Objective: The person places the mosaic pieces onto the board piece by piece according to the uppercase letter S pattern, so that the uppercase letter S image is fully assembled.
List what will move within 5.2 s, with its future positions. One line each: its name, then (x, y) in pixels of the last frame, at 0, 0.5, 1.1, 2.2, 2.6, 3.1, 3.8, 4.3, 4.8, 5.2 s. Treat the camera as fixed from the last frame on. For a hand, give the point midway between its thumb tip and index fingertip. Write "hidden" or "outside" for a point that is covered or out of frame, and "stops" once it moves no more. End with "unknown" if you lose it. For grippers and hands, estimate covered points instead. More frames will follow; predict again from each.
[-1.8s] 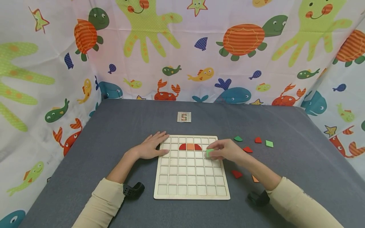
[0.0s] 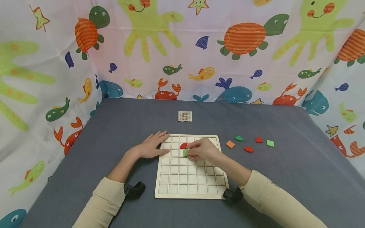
right hand: (187, 150) (185, 151) (185, 150) (199, 136) (211, 134) (223, 139) (230, 151) (233, 155) (234, 168) (234, 171)

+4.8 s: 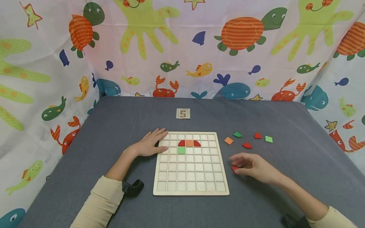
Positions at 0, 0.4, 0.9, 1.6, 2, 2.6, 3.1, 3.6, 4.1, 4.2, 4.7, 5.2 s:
red quarter-circle tile: (235, 168) (236, 169) (238, 169) (236, 165) (232, 158) (218, 158) (210, 155) (205, 155) (195, 156) (193, 156) (186, 157) (183, 157)
right hand: (232, 165) (232, 168) (233, 168) (233, 158) (228, 157) (218, 156) (212, 155) (207, 155) (196, 156) (195, 156) (189, 157) (185, 156)

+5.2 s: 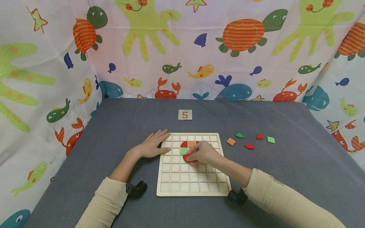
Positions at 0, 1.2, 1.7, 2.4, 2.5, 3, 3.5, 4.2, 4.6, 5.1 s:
right hand: (188, 157) (190, 152) (201, 144) (225, 132) (227, 131) (231, 127) (229, 133) (229, 138) stops

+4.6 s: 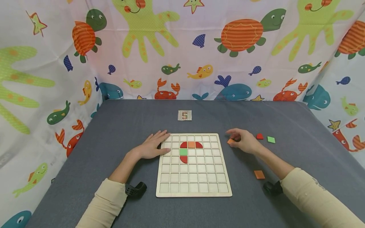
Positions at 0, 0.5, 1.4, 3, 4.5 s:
orange square tile: (231, 142) (232, 141) (227, 140) (198, 157) (192, 159)
right hand: (229, 138) (230, 138) (226, 135) (198, 156) (194, 157)

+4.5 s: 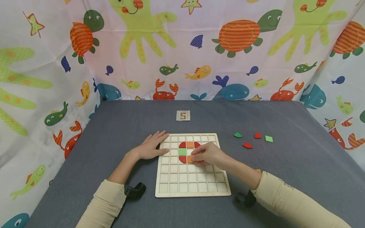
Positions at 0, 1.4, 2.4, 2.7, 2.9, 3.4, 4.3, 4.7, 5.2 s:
right hand: (193, 157) (197, 146) (225, 133) (229, 130) (232, 128) (237, 123) (237, 125) (235, 132) (236, 133)

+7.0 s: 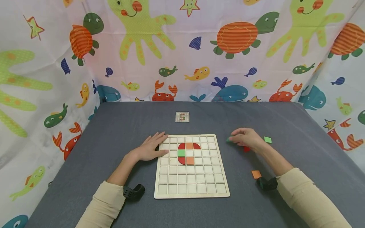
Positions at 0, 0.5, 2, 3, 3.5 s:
dark green quarter-circle tile: (229, 139) (223, 140) (210, 152) (201, 158) (198, 160)
right hand: (231, 137) (224, 140) (212, 151) (203, 157) (201, 159)

